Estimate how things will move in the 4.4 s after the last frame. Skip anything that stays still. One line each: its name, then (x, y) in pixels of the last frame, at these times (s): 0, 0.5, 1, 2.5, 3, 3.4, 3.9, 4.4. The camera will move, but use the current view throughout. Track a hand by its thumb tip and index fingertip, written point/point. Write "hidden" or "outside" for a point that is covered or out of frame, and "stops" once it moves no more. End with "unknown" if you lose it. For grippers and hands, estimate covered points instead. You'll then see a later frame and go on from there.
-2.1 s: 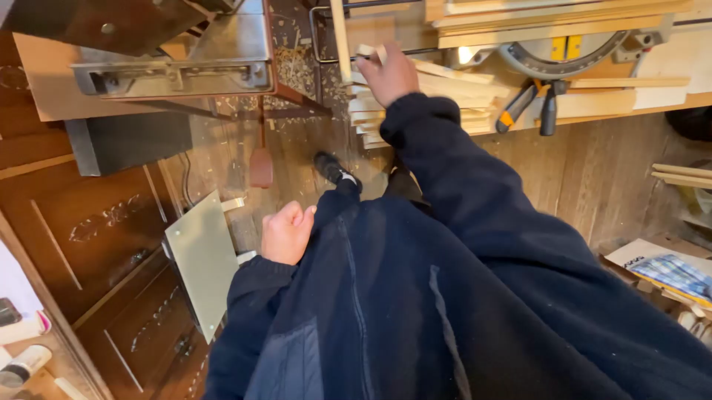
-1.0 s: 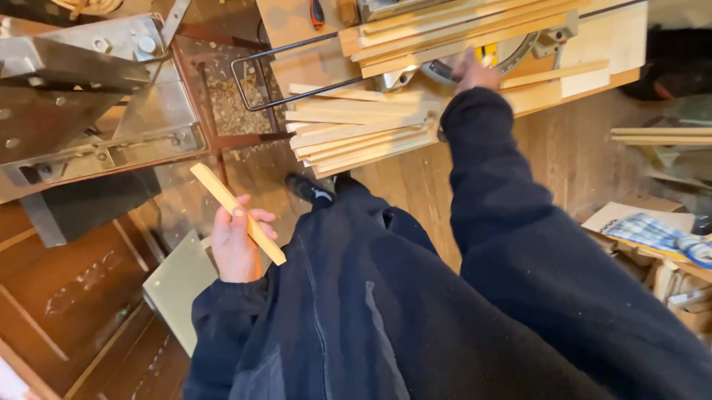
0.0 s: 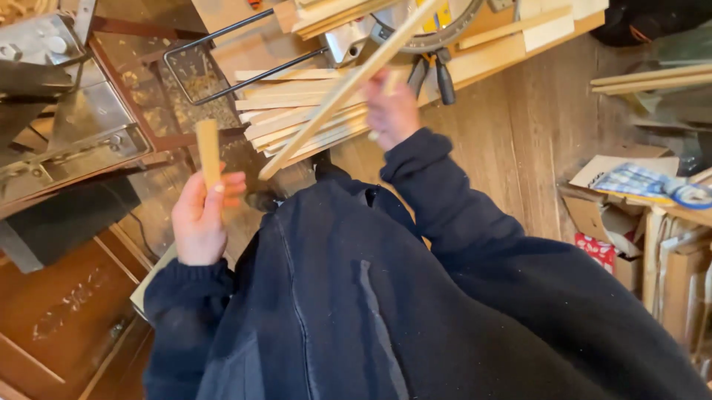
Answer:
short flat wooden slat: (209, 158) (214, 195) (158, 255) (164, 214) (127, 230) (105, 252) (90, 277) (141, 276)
long thin wooden strip: (356, 82) (268, 110) (313, 211) (222, 257) hidden hidden hidden hidden
small pale wooden stick: (385, 98) (260, 183) hidden (182, 243) (152, 263) (123, 279) (105, 292) hidden
left hand: (218, 184)/(221, 164) (199, 224)/(204, 206) (213, 249)/(218, 240) (92, 247)/(79, 234) (54, 267)/(46, 258) (33, 295)/(28, 288) (16, 318)/(6, 316) (125, 298)/(128, 294)
right hand: (366, 86)/(370, 79) (231, 183)/(233, 173) (220, 256)/(217, 225) (165, 258)/(182, 249) (150, 271)/(156, 249) (121, 287)/(122, 264) (104, 297)/(101, 277) (110, 284)/(117, 273)

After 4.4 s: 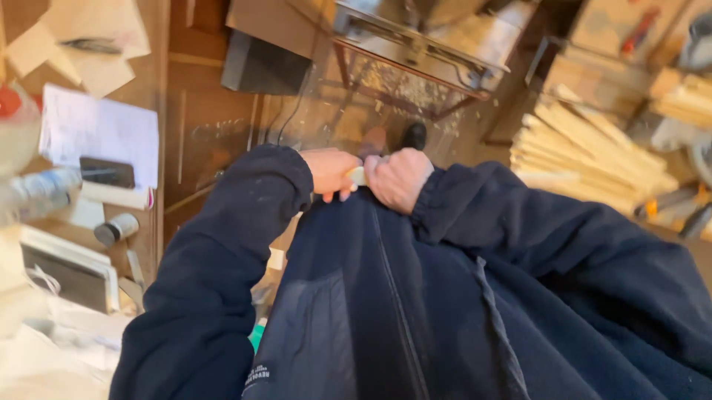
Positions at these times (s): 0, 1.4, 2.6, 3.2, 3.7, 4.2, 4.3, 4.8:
short flat wooden slat: (356, 176) hidden outside outside outside outside outside outside
long thin wooden strip: hidden (391, 7) outside outside outside stops
left hand: (353, 187)/(349, 183) outside outside outside outside stops
right hand: (373, 171)/(384, 168) (383, 41)/(389, 7) (363, 12)/outside (365, 5)/outside (358, 11)/outside (360, 9)/outside (359, 9)/outside (348, 8)/outside

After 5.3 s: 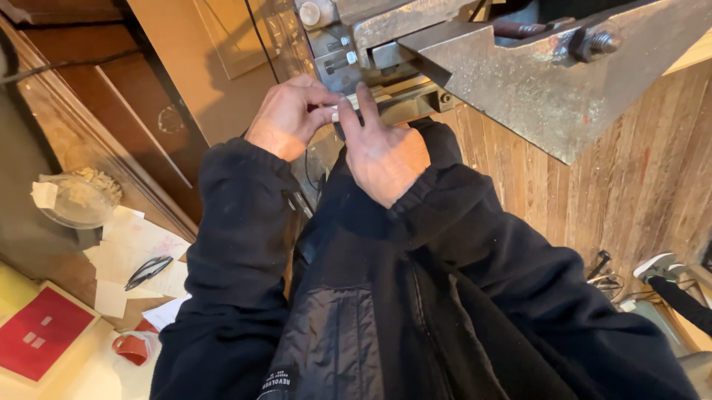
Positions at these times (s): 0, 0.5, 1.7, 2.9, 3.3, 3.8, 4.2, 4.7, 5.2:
short flat wooden slat: (339, 109) (329, 117) (323, 130) hidden hidden hidden hidden hidden hidden
long thin wooden strip: (403, 87) (393, 91) (454, 146) (426, 79) (416, 98) (411, 98) (413, 98) (417, 98) hidden
left hand: (336, 116)/(339, 99) (331, 116)/(334, 101) (295, 143)/(287, 136) (379, 97)/(376, 89) (381, 108)/(381, 95) (388, 105)/(389, 93) (398, 100)/(398, 89) (406, 96)/(406, 87) (404, 96)/(398, 87)
right hand: (356, 146)/(346, 97) (364, 145)/(341, 103) (395, 170)/(359, 132) (522, 104)/(529, 93) (596, 38)/(578, 32) (593, 34)/(577, 31) (594, 30)/(579, 26) (599, 32)/(579, 30) (608, 29)/(584, 33)

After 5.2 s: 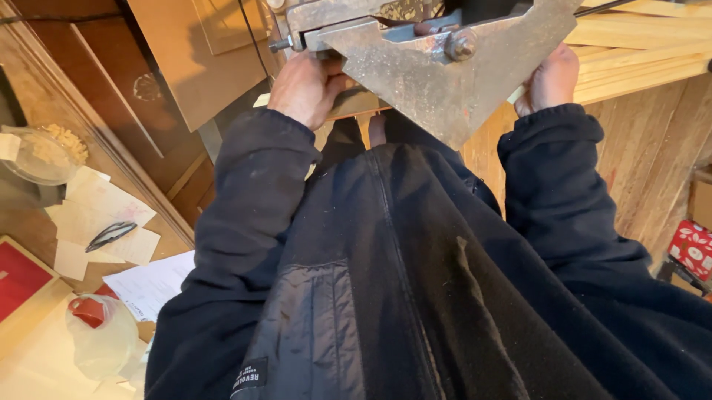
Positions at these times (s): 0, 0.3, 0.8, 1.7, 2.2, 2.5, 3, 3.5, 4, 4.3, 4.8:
small pale wooden stick: (516, 96) (519, 95) (516, 129) hidden hidden hidden hidden hidden hidden hidden hidden
left hand: (347, 81)/(342, 72) (342, 80)/(338, 70) (343, 79)/(341, 70) (344, 78)/(343, 57) (335, 72)/(342, 56) (338, 70)/(346, 55) (337, 82)/(334, 77) (336, 79)/(331, 73) (350, 72)/(352, 63) (354, 72)/(354, 63) (336, 76)/(330, 67)
right hand: (551, 30)/(531, 33) (536, 37)/(531, 43) (531, 83)/(527, 88) (491, 77)/(488, 55) (461, 62)/(471, 39) (469, 56)/(471, 37) (471, 57)/(464, 39) (455, 69)/(462, 38) (445, 67)/(452, 45) (443, 64)/(450, 43) (449, 60)/(455, 39)

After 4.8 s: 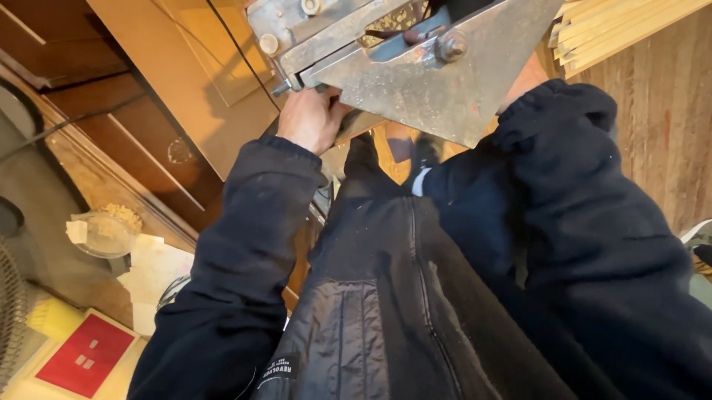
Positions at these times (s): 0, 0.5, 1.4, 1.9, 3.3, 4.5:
left hand: (347, 105)/(341, 97) (351, 101)/(347, 89) (350, 98)/(347, 90) (350, 99)/(349, 91) (347, 102)/(342, 83) (354, 103)/(350, 96)

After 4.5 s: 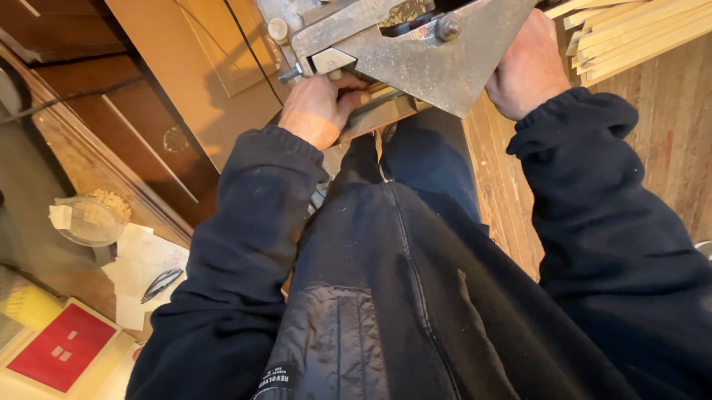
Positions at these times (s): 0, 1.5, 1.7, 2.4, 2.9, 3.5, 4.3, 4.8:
long thin wooden strip: (383, 91) (383, 93) (382, 93) (380, 95) (452, 64) (377, 97) (385, 94) (395, 93)
right hand: (475, 56)/(474, 38) (479, 62)/(480, 47) (479, 63)/(479, 45) (477, 67)/(479, 40) (470, 67)/(484, 43) (472, 67)/(476, 40) (476, 70)/(481, 32) (476, 73)/(480, 41)

